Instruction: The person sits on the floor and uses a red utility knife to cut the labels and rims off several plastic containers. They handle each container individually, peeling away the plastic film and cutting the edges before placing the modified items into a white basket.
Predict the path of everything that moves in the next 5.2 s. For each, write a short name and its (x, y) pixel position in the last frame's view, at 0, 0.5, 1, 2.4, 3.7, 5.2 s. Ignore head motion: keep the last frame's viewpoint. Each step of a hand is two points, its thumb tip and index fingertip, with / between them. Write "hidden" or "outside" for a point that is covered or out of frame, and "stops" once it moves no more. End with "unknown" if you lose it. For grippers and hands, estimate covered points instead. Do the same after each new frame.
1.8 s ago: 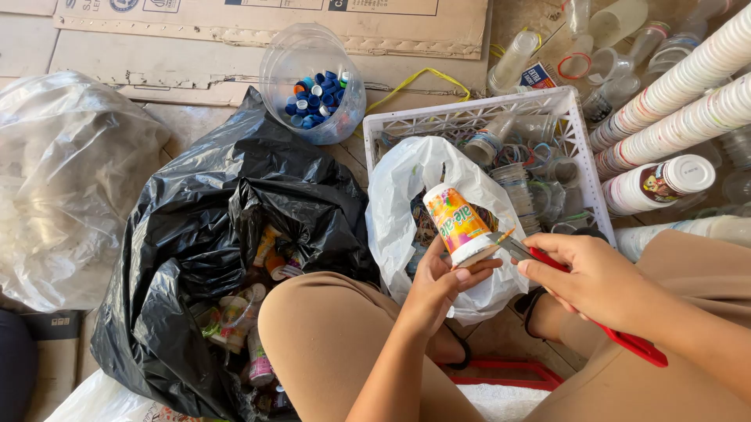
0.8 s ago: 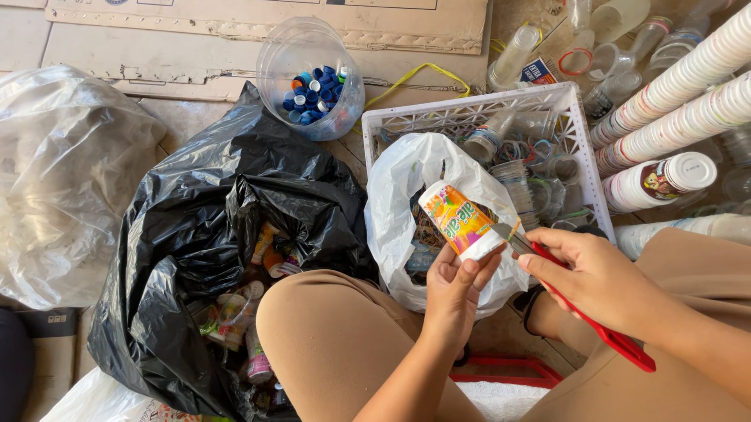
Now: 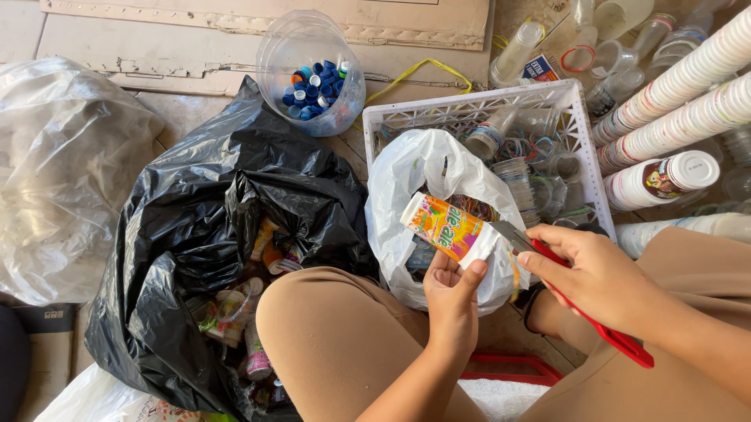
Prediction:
orange and white Ale-Ale plastic cup: (448, 227) (445, 228) (443, 228) (447, 263) (439, 250) (446, 234)
red utility knife: (567, 290) (566, 288) (565, 289) (573, 295) (564, 274) (557, 284)
left hand: (482, 267)/(470, 238) (476, 265)/(466, 237) (473, 264)/(463, 237) (499, 290)/(411, 247) (490, 291)/(399, 253) (454, 271)/(459, 226)
right hand: (528, 263)/(518, 252) (528, 269)/(522, 250) (525, 270)/(517, 259) (531, 282)/(527, 278) (533, 275)/(520, 247) (518, 270)/(512, 250)

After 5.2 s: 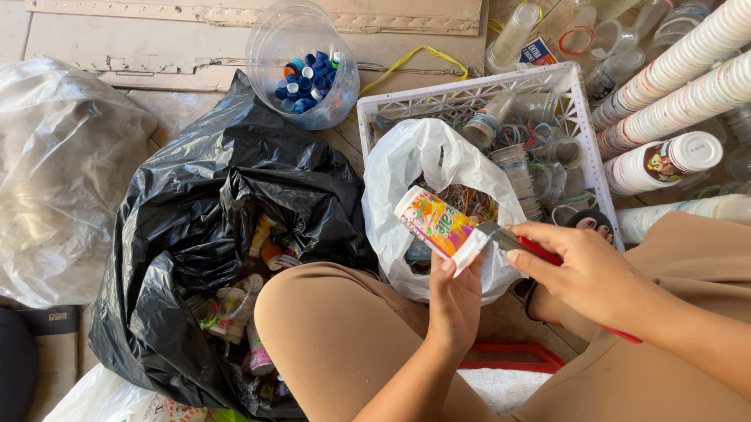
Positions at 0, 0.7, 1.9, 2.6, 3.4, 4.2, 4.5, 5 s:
orange and white Ale-Ale plastic cup: (442, 227) (439, 225) (445, 229) (414, 221) (478, 228) stops
red utility knife: (556, 275) (560, 276) (547, 250) (551, 234) (553, 248) (558, 258) stops
left hand: (452, 264)/(456, 218) (473, 259)/(455, 223) (488, 262)/(463, 230) (453, 242)/(427, 216) (465, 241)/(504, 237) (480, 257)/(500, 237) (471, 250)/(511, 250) (483, 270)/(506, 246)
right hand: (517, 262)/(510, 241) (520, 260)/(508, 242) (524, 251)/(514, 250) (516, 233)/(551, 268) (520, 265)/(508, 242) (531, 271)/(510, 261) (536, 278)/(514, 265) (527, 280)/(504, 257)

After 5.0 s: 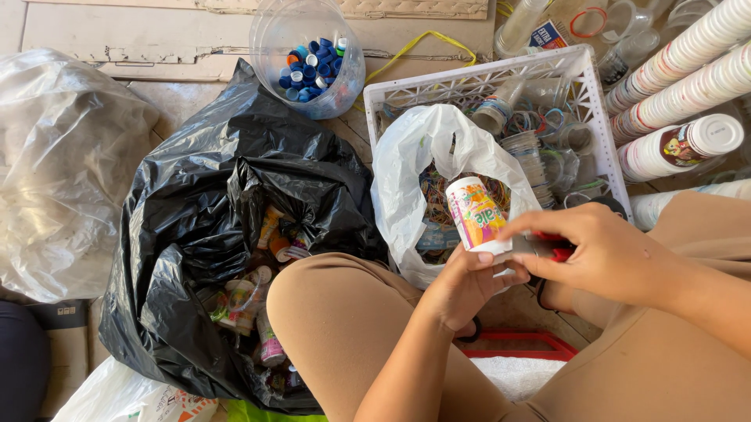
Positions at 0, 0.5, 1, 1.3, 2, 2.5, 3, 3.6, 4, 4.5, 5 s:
orange and white Ale-Ale plastic cup: (478, 215) (438, 213) (439, 219) (435, 224) (440, 227) (442, 216) (447, 211) (438, 213) (440, 214) (446, 215) (482, 212)
red utility knife: (559, 251) (546, 241) (550, 259) (550, 260) (549, 259) (558, 254) (569, 263) (563, 259) (567, 258) (569, 264) (565, 311)
left hand: (485, 261)/(508, 235) (466, 246)/(461, 209) (475, 249)/(452, 208) (473, 249)/(443, 211) (480, 247)/(458, 217) (458, 244)/(451, 199) (470, 239)/(449, 201) (459, 236)/(446, 204) (460, 241)/(452, 209) (466, 240)/(449, 204) (496, 245)/(492, 217)
right hand: (530, 270)/(507, 247) (522, 247)/(513, 233) (516, 249)/(509, 232) (513, 250)/(506, 235) (512, 249)/(507, 231) (518, 236)/(506, 226) (522, 243)/(510, 225) (519, 242)/(511, 235) (521, 245)/(514, 227) (522, 245)/(512, 231) (538, 276)/(525, 265)

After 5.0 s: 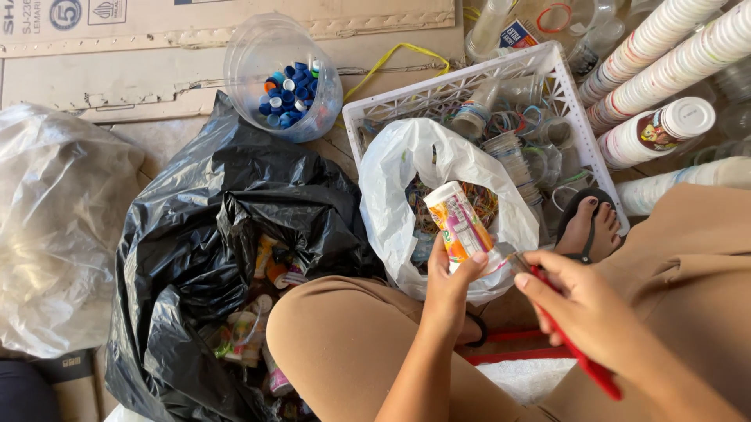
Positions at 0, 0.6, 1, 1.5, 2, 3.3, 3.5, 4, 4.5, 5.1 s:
orange and white Ale-Ale plastic cup: (462, 225) (443, 227) (442, 225) (440, 226) (440, 225) (439, 217) (400, 214) (409, 213) (446, 217) (444, 215)
red utility knife: (556, 316) (516, 326) (516, 320) (513, 315) (515, 311) (522, 297) (514, 303) (508, 274) (505, 316) (512, 320)
left hand: (479, 257)/(474, 228) (456, 255)/(453, 224) (463, 248)/(451, 226) (469, 246)/(446, 227) (478, 244)/(448, 233) (466, 239)/(423, 208) (422, 227)/(390, 210) (406, 223)/(408, 212) (437, 229)/(440, 213) (440, 231)/(434, 208)
right hand: (525, 283)/(512, 272) (499, 278)/(485, 280) (499, 267)/(487, 262) (495, 271)/(483, 267) (496, 267)/(483, 266) (505, 249)/(509, 290) (489, 251)/(501, 291) (512, 237)/(511, 227) (491, 267)/(480, 273) (497, 267)/(487, 273)

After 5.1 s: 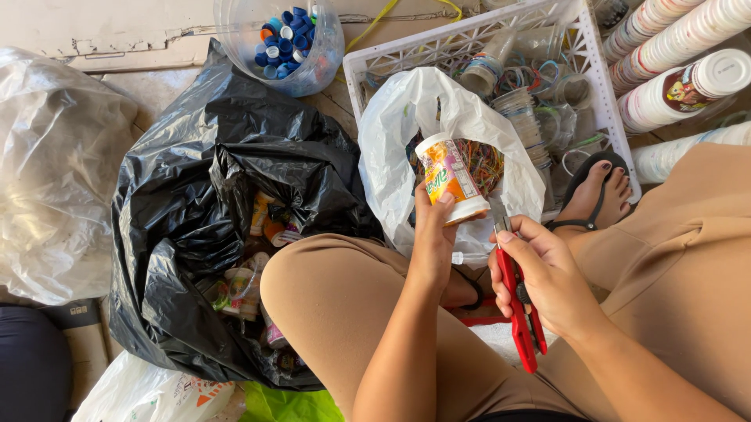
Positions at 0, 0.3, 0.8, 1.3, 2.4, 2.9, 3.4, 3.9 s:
left hand: (445, 194)/(440, 171) (451, 197)/(441, 170) (464, 202)/(450, 174) (453, 197)/(437, 171) (457, 197)/(440, 170) (465, 196)/(443, 169) (473, 193)/(439, 170) (466, 187)/(430, 172)

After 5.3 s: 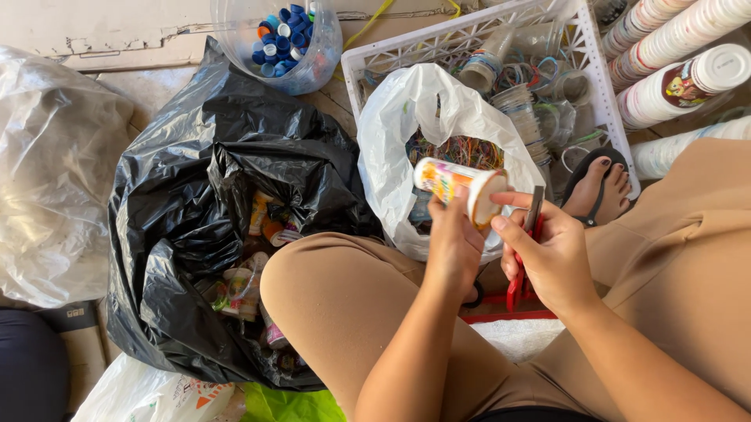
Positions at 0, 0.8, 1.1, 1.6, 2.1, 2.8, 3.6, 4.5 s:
orange and white Ale-Ale plastic cup: (460, 188) (475, 198) (477, 201) (493, 212) (480, 221) (471, 227) (469, 228) (466, 224)
red utility knife: (524, 249) (538, 241) (542, 240) (560, 234) (561, 234) (580, 244) (576, 248) (572, 245)
left hand: (453, 185)/(437, 182) (452, 193)/(481, 184) (452, 195)/(482, 182) (468, 221)/(481, 176) (494, 255)/(490, 189) (482, 262)/(494, 200) (478, 262)/(493, 203) (477, 252)/(487, 198)
right hand: (495, 219)/(499, 200) (511, 216)/(523, 194) (511, 214)/(519, 211) (536, 209)/(537, 200) (551, 212)/(550, 239) (533, 228)/(531, 214) (524, 228)/(524, 221) (523, 226)/(523, 221)

